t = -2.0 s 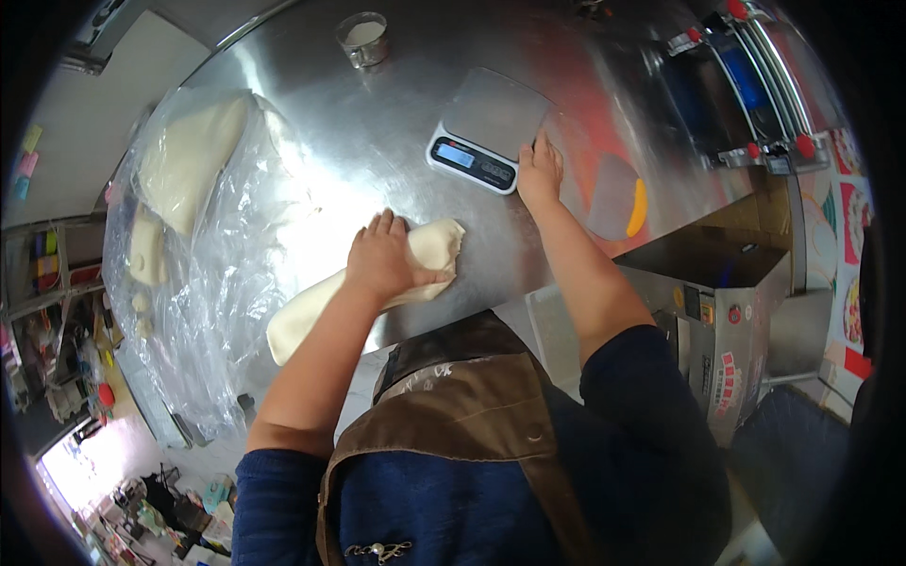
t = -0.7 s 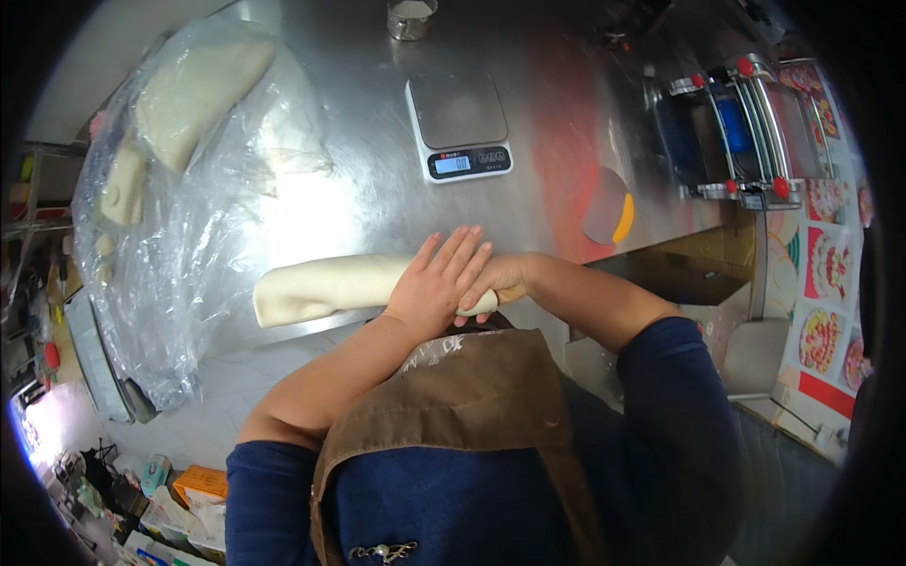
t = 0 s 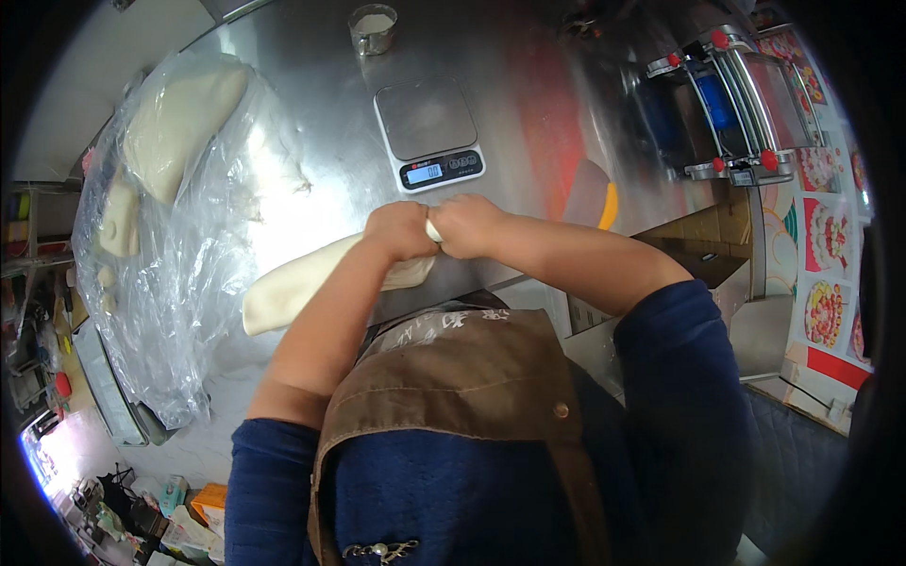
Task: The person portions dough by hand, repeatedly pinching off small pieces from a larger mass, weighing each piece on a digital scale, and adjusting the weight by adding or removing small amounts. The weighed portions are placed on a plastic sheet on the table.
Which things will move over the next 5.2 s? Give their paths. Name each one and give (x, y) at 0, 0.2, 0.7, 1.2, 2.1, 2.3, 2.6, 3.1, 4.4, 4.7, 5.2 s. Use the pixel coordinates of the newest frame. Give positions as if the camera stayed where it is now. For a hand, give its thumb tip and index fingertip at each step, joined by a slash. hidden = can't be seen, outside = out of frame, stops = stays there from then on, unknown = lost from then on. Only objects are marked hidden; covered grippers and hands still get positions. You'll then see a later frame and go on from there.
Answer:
long dough log: (337, 276) (336, 270) (342, 258) (346, 277) (341, 275) (341, 276) (340, 274) (340, 271) (341, 273) (341, 273) (315, 275)
small dough portion: hidden (424, 211) (402, 167) (417, 133) (427, 130) (427, 130) (427, 130) (427, 130) (427, 130) (425, 129) (344, 203)
left hand: (432, 252)/(420, 232) (427, 247)/(421, 228) (417, 181)/(412, 196) (453, 241)/(423, 228) (445, 229)/(417, 218) (439, 236)/(411, 220) (439, 238)/(411, 217) (434, 235)/(413, 218) (443, 233)/(408, 220) (443, 232)/(411, 214) (416, 192)/(362, 150)
right hand: (450, 240)/(444, 230) (433, 212)/(425, 207) (410, 157)/(402, 155) (419, 159)/(407, 116) (480, 111)/(474, 103) (467, 140)/(462, 133) (433, 225)/(422, 208) (430, 226)/(433, 220) (478, 105)/(473, 94) (441, 125)/(442, 95) (371, 153)/(337, 172)

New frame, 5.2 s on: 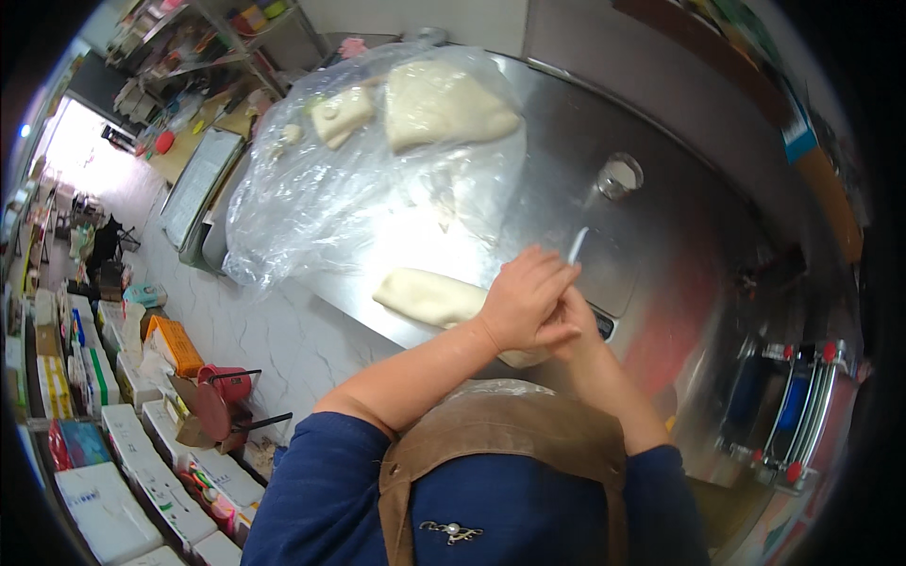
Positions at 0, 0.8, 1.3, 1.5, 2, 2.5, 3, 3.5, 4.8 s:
long dough log: (456, 306) (456, 306) (456, 306) (456, 306) (456, 306) (456, 306) (464, 309) (473, 311) (473, 317)
clear plastic sheet: (375, 177) (361, 178) (298, 164) (321, 164) (358, 166) (381, 180) (388, 181) stops
small dough portion: (514, 281) (345, 284) (312, 137) (307, 145) (307, 145) (307, 145) (307, 145) (307, 145) hidden
left hand: (572, 323)/(568, 269) (316, 269)/(303, 243) (266, 266)/(268, 280) (296, 270)/(298, 277) (365, 258)/(384, 216) (303, 243)/(303, 218) (491, 374)/(519, 324) (519, 366)/(556, 320) (526, 360)/(549, 336)
right hand: (564, 271)/(531, 260) (342, 270)/(348, 275) (312, 153)/(328, 131) (315, 162)/(325, 134) (406, 271)/(415, 272) (516, 216)/(538, 193) (527, 368)/(545, 314) (521, 366)/(539, 337) (521, 378)/(525, 372)

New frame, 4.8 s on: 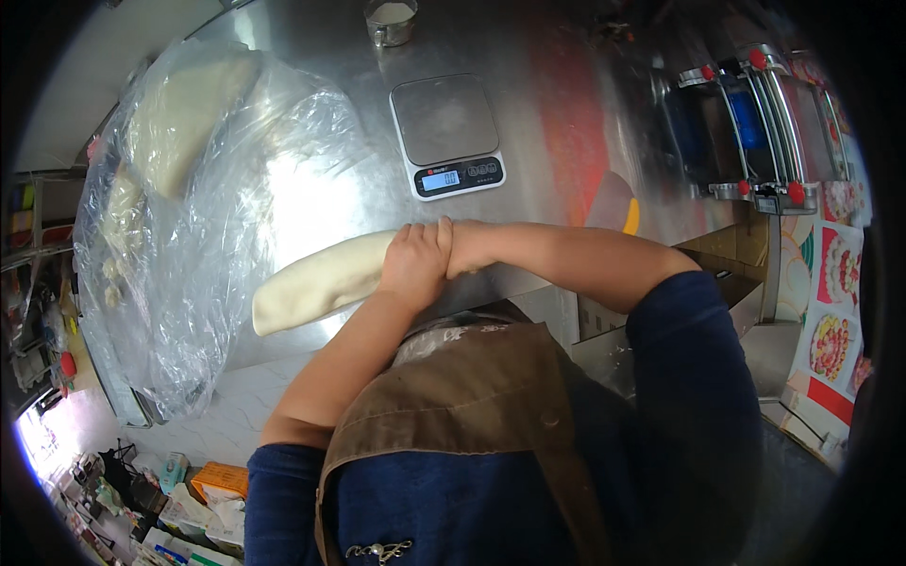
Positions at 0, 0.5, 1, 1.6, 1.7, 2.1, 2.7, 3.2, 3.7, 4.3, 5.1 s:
long dough log: (357, 269) (359, 272) (366, 271) (350, 283) (350, 282) (351, 286) (351, 287) (347, 289) stops
small dough portion: hidden (434, 224) (455, 213) (438, 113) stops
tiny dough scrap: hidden hidden hidden hidden hidden hidden hidden (442, 260) (478, 142) hidden hidden
left hand: (440, 261)/(442, 221) (429, 252)/(429, 236) (419, 275)/(440, 255) (449, 294)/(437, 224) (448, 293)/(434, 226) (442, 299)/(432, 237) (446, 280)/(428, 249) (437, 270)/(427, 248) (460, 276)/(428, 249) (461, 277)/(431, 250) (435, 272)/(421, 243)
right hand: (450, 280)/(451, 270) (448, 235)/(442, 218) (478, 191)/(469, 173) (435, 141)/(436, 94) (433, 145)/(432, 94) (437, 130)/(450, 85) (441, 277)/(440, 247) (439, 269)/(439, 254) (475, 148)/(475, 135) (442, 103)/(445, 84) (433, 266)/(433, 251)

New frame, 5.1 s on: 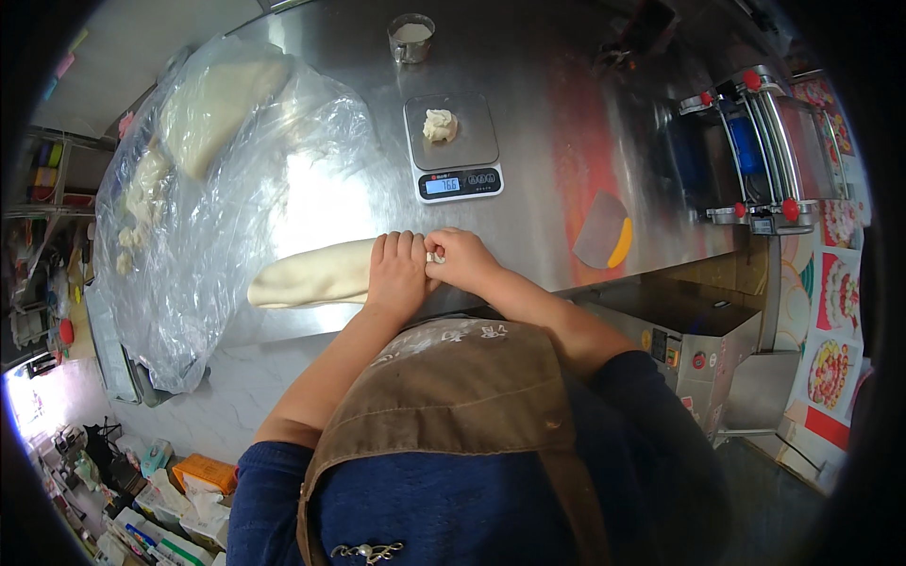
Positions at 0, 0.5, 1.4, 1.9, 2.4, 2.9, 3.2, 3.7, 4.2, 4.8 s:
long dough log: (344, 272) (345, 268) (345, 270) (346, 272) (346, 272) (346, 272) (346, 271) (339, 272) (304, 280) (304, 280)
tiny dough scrap: hidden hidden (497, 255) (434, 120) hidden hidden hidden hidden hidden hidden
left hand: (431, 273)/(420, 244) (434, 290)/(413, 219) (434, 275)/(415, 232) (438, 278)/(418, 234) (436, 278)/(416, 234) (437, 278)/(414, 232) (437, 278)/(416, 234) (447, 279)/(419, 227) (422, 229)/(386, 189) (235, 320)/(197, 267)
right hand: (430, 266)/(432, 253) (444, 274)/(425, 245) (488, 258)/(480, 239) (434, 131)/(438, 127) (482, 104)/(476, 101) (551, 113)/(536, 117) (521, 98)/(509, 104) (417, 143)/(418, 124) (387, 153)/(349, 191) (217, 283)/(223, 289)

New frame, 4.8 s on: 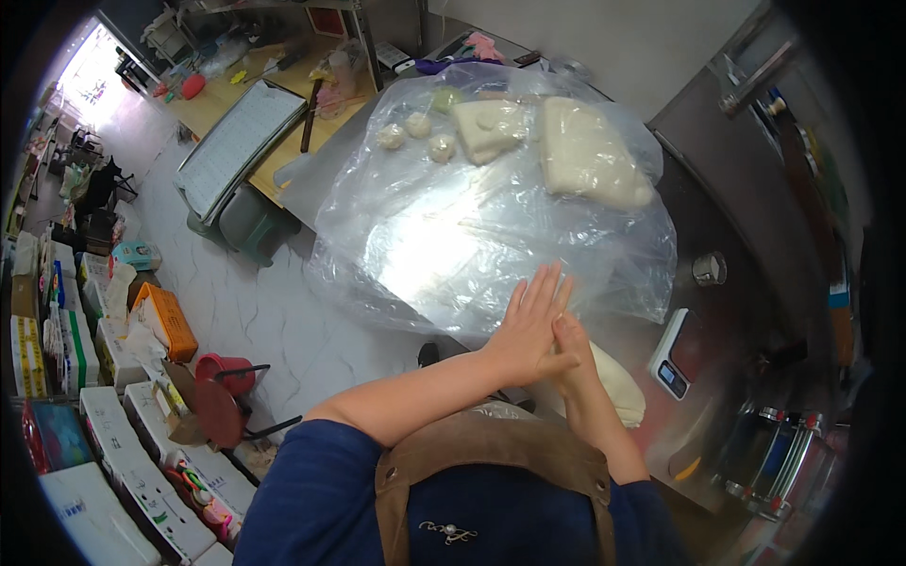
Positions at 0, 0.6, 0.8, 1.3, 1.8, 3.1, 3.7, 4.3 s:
long dough log: (614, 385) (614, 385) (614, 385) (614, 385) (606, 385) (634, 407) (625, 416) (633, 417)
clear plastic sheet: (488, 205) (476, 191) (473, 192) (515, 223) (624, 275) stops
small dough portion: hidden (407, 189) (408, 160) stops
left hand: (577, 362)/(565, 284) (407, 278)/(418, 259) (407, 321)/(427, 300) (445, 353)/(443, 333) (593, 395)/(605, 353) (626, 433)/(629, 393) (620, 435)/(634, 421) (618, 457)/(661, 423)
right hand: (560, 310)/(543, 311) (402, 208)/(414, 182) (401, 178)/(408, 151) (580, 421)/(588, 421) (607, 403)/(635, 375) (639, 442)/(658, 417) (623, 439)/(627, 421) (630, 447)/(610, 443)

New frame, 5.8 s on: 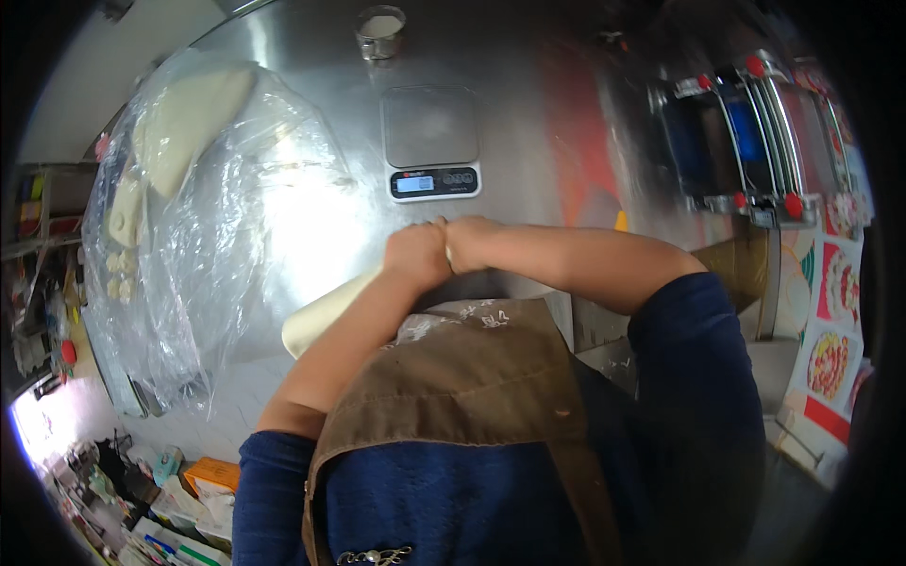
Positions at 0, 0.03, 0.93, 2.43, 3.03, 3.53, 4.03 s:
long dough log: (347, 301) (341, 301) (378, 288) (353, 280) stops
small dough portion: hidden hidden (463, 227) (423, 130) (432, 125) stops
left hand: (452, 262)/(437, 228) (449, 260)/(435, 229) (433, 289)/(455, 275) (440, 276)/(418, 226) (439, 275)/(419, 226) (438, 273)/(419, 226) (444, 279)/(419, 227)
right hand: (447, 263)/(443, 242) (448, 259)/(443, 239) (469, 241)/(463, 239) (420, 116)/(420, 90) (523, 162)/(523, 162) (500, 165)/(496, 182) (437, 242)/(431, 232)

